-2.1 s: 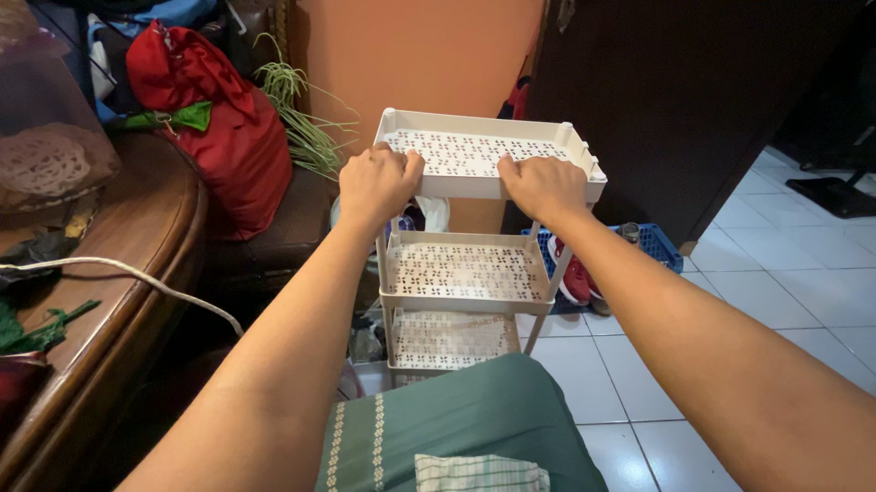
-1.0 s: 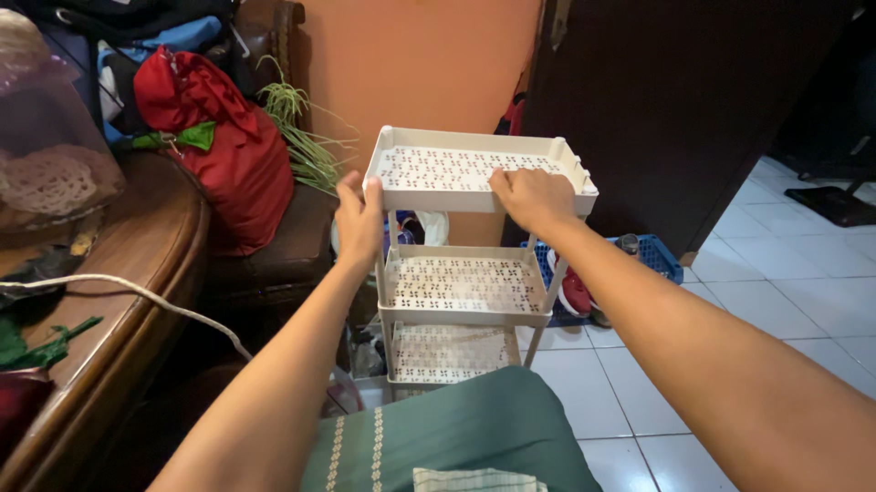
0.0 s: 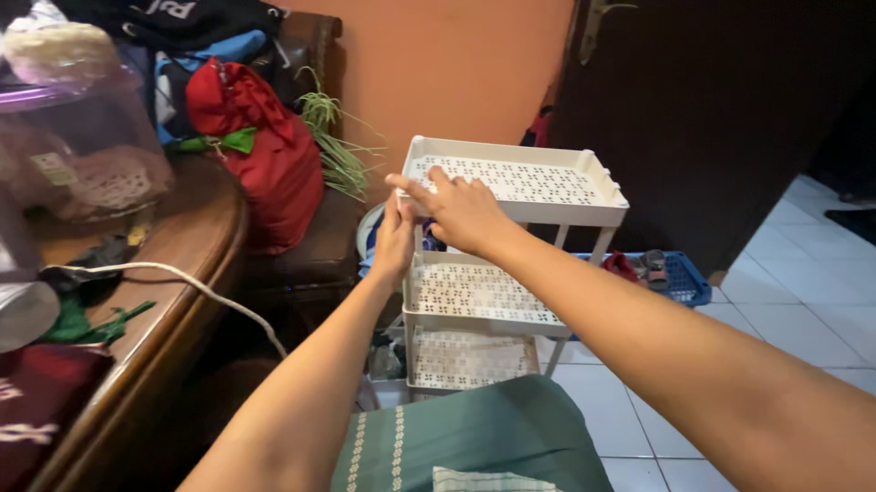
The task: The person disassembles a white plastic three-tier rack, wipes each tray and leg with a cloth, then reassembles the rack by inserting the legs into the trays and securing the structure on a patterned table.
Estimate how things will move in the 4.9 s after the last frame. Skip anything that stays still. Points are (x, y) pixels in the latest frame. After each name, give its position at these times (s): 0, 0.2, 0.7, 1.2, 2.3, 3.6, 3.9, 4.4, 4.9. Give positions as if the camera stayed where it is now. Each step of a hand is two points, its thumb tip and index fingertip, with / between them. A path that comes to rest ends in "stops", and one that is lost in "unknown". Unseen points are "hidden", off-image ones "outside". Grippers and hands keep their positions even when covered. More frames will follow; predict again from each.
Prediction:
white perforated plastic tray: (513, 183) (513, 186) (510, 188) (519, 182) (518, 185) (499, 169) (499, 171) (489, 178) (480, 174)
left hand: (405, 205)/(403, 191) (406, 211)/(413, 201) (407, 222)/(416, 218) (402, 212)/(413, 233) (398, 191)/(405, 196) (374, 161)/(399, 186) (442, 199)/(418, 208) (603, 232)/(580, 230) (592, 224)/(575, 230)
right hand: (436, 225)/(394, 180) (400, 219)/(391, 201) (413, 233)/(388, 213) (418, 241)/(414, 222) (474, 239)/(458, 207) (589, 226)/(587, 195) (583, 223)/(585, 202) (582, 235)/(574, 218) (580, 231)/(578, 214)

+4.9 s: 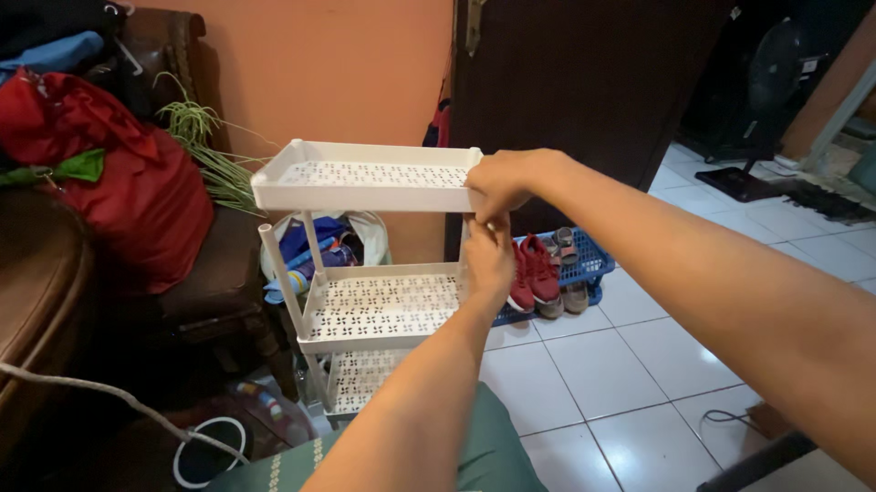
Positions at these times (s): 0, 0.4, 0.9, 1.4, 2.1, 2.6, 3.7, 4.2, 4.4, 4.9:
white perforated plastic tray: (376, 176) (387, 180) (394, 185) (411, 160) (463, 149) (520, 150) (496, 131) (511, 138) (504, 137) (489, 103)
white plastic tiered rack: (386, 309) (394, 306) (398, 311) (416, 299) (436, 299) (437, 301) (409, 307) (412, 300) (407, 300) (414, 288)
left hand: (502, 214)/(489, 221) (457, 201)/(470, 196) (448, 193)/(461, 200) (428, 178)/(444, 187) (431, 145)/(443, 164) (464, 209)/(504, 233) (511, 189)/(493, 176) (509, 200)/(509, 198) (522, 197)/(516, 186) (537, 191)/(526, 180)
right hand: (490, 225)/(487, 206) (484, 173)/(466, 167) (480, 172)/(486, 160) (507, 169)/(503, 172) (540, 169)/(539, 186) (555, 180)/(549, 181) (504, 173)/(512, 166) (501, 187)/(511, 183) (494, 190)/(500, 174) (491, 153)/(499, 138)

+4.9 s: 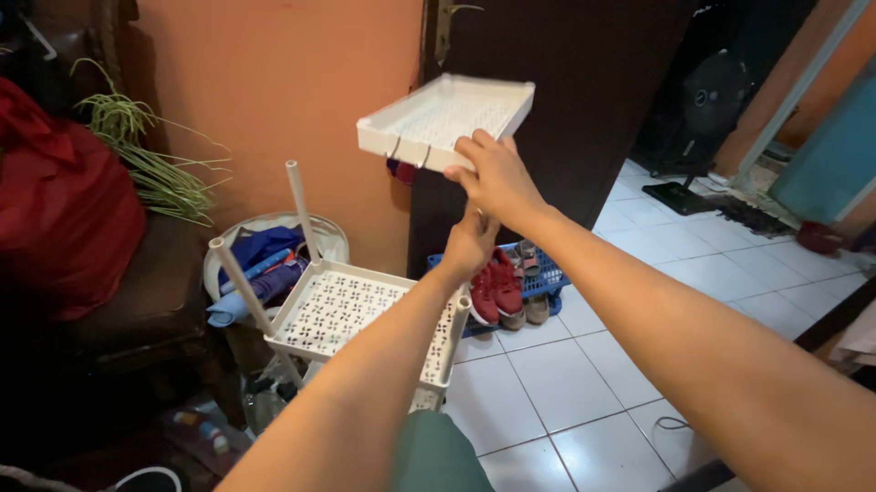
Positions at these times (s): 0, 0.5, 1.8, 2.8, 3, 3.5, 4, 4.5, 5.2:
white perforated plastic tray: (449, 122) (428, 168) (129, 286) outside outside hidden hidden hidden hidden
white plastic tiered rack: (367, 320) (393, 305) hidden hidden hidden hidden hidden hidden hidden
left hand: (499, 214)/(487, 202) (460, 228)/(456, 225) outside unknown
right hand: (451, 175)/(460, 159) (447, 215)/(456, 206) outside outside unknown

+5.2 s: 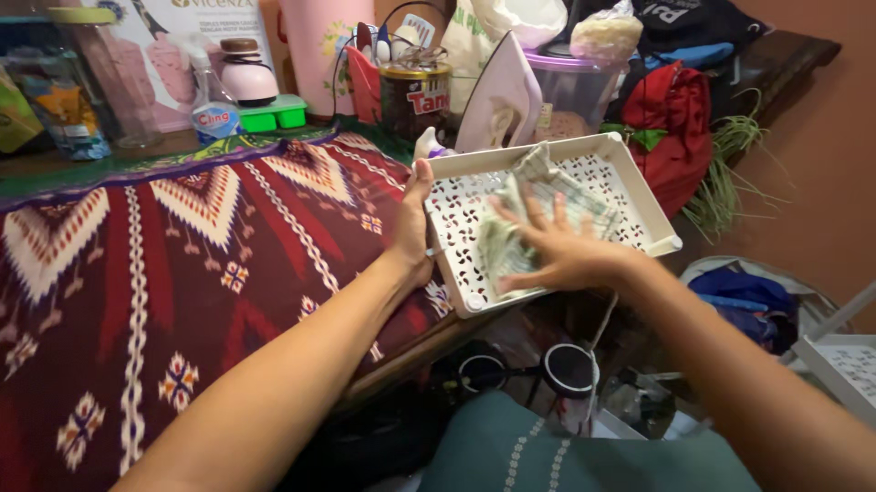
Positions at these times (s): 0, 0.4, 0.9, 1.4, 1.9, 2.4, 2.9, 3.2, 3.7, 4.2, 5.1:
white perforated plastic tray: (545, 223) (551, 223) (561, 210) (574, 222) (530, 208) (532, 208) (490, 179) (463, 136) (448, 124) (473, 147) (379, 184)
green-and-white striped cloth: (541, 221) (576, 204) (528, 205) (531, 213) (562, 214) (596, 238) (612, 198) (583, 144) (335, 71) (374, 127) (461, 154)
left hand: (420, 158)/(454, 153) (428, 162)/(468, 163) (428, 161)/(469, 160) (435, 161)/(482, 168) (408, 160)/(457, 161) (395, 149)/(442, 144) (356, 95)/(368, 131) (379, 157)/(345, 149) (315, 73)/(334, 82) (321, 82)/(349, 81) (235, 90)/(247, 124)
right hand: (504, 296)/(489, 205) (535, 213)/(542, 169) (510, 228)/(524, 170) (518, 229)/(513, 183) (580, 227)/(573, 221) (586, 280)/(585, 236) (605, 244)/(617, 205) (572, 188)/(589, 148) (395, 95)/(398, 59) (375, 110)/(383, 80) (447, 115)/(465, 109)

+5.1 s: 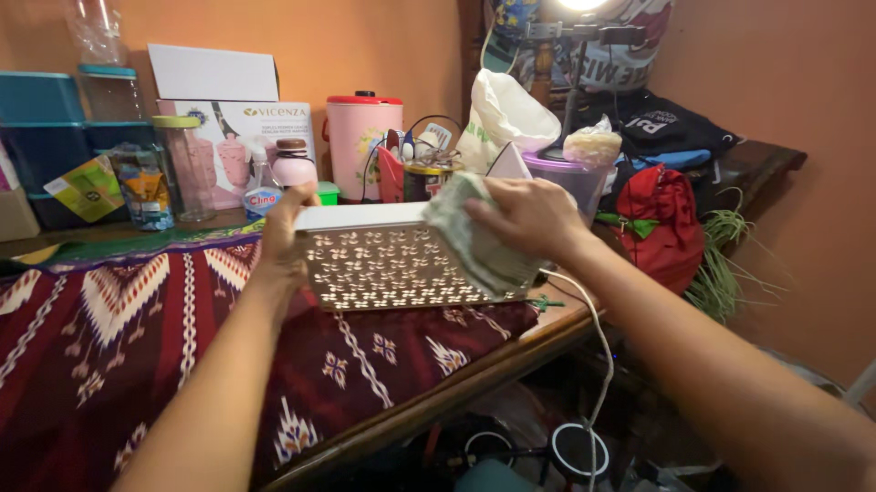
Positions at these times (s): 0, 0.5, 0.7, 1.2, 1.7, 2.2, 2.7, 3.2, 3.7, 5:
white perforated plastic tray: (411, 257) (392, 231) (398, 227) (418, 226) (416, 219) (389, 238) (336, 233) (339, 252) (358, 256) (370, 238)
green-and-white striped cloth: (476, 235) (467, 214) (482, 204) (481, 205) (456, 215) (505, 167) (377, 234) (369, 273) (353, 277) (463, 187)
left hand: (309, 187)/(313, 211) (420, 161)/(402, 181) (381, 160)/(371, 199) (372, 182)/(373, 210) (341, 157)/(365, 188) (350, 177)/(332, 238) (232, 189)/(248, 244) (219, 215)/(229, 269) (229, 224)/(247, 271) (337, 195)/(309, 231)
right hand: (466, 206)/(480, 202) (468, 163)/(495, 193) (519, 166)/(522, 168) (486, 189)/(490, 189) (481, 182)/(491, 205) (542, 149)/(508, 168) (401, 210)/(395, 187) (341, 213)/(351, 220) (325, 207)/(338, 229) (471, 135)/(477, 126)

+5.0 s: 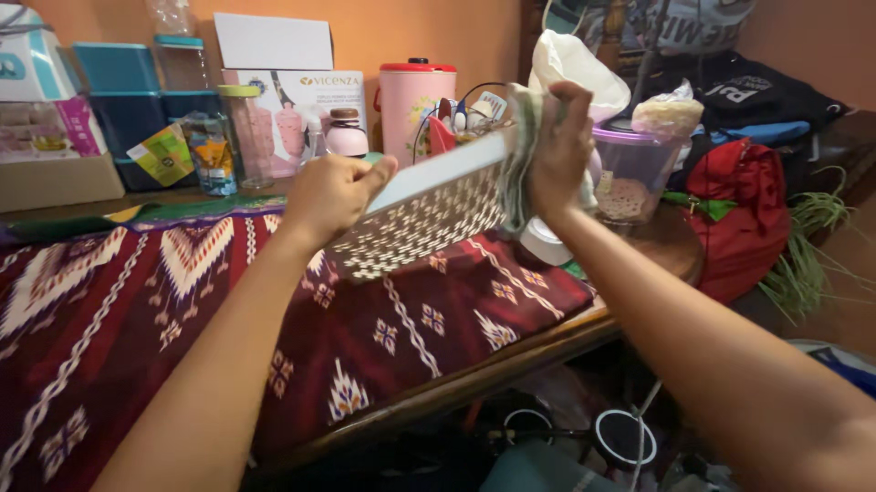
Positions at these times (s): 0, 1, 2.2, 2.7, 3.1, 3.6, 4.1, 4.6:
white perforated plastic tray: (427, 208) (421, 259) (423, 262) (422, 265) (423, 260) (436, 263) stops
green-and-white striped cloth: (527, 157) (404, 246) (389, 234) (412, 216) (429, 234) (485, 220) (455, 209) (418, 220)
left hand: (396, 162)/(366, 199) (365, 237)/(386, 249) (360, 253)/(377, 267) (369, 245)/(383, 262) (370, 245)/(384, 256) (383, 247)/(396, 268) stops
right hand: (540, 100)/(547, 89) (396, 262)/(393, 251) (377, 252)/(367, 239) (410, 212)/(420, 222) (435, 247)/(451, 255) (501, 191)/(484, 207) (450, 210)/(458, 212) (423, 227)/(424, 225)

